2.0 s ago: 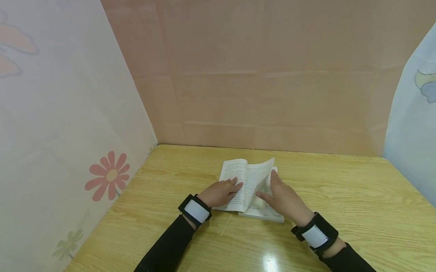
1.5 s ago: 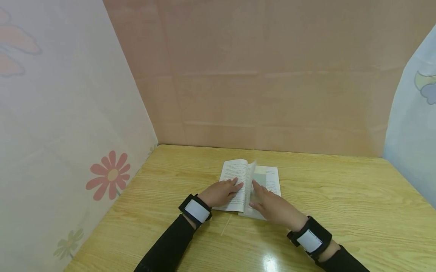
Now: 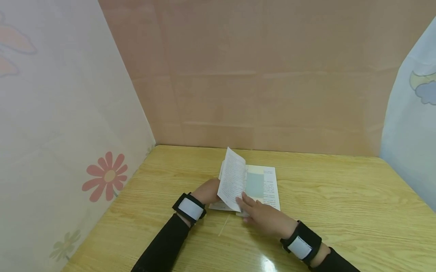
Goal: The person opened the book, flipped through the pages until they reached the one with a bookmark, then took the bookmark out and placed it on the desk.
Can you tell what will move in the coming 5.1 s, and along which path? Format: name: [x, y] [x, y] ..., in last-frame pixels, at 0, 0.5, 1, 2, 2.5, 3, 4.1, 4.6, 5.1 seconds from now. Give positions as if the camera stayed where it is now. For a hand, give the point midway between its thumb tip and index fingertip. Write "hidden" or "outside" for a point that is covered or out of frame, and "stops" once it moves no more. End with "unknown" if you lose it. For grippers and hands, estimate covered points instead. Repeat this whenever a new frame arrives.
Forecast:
left hand: [233, 196] [232, 188] [227, 170] [239, 186] stops
right hand: [243, 212] [244, 213] [244, 212] [244, 213] [244, 214] [253, 196] [268, 186] [262, 186] [259, 190]

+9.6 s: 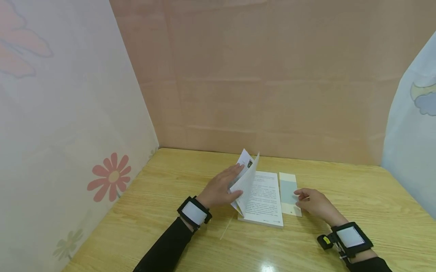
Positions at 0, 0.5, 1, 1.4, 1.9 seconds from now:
left hand: [247, 181] [255, 192] [259, 208] [256, 216] [257, 216]

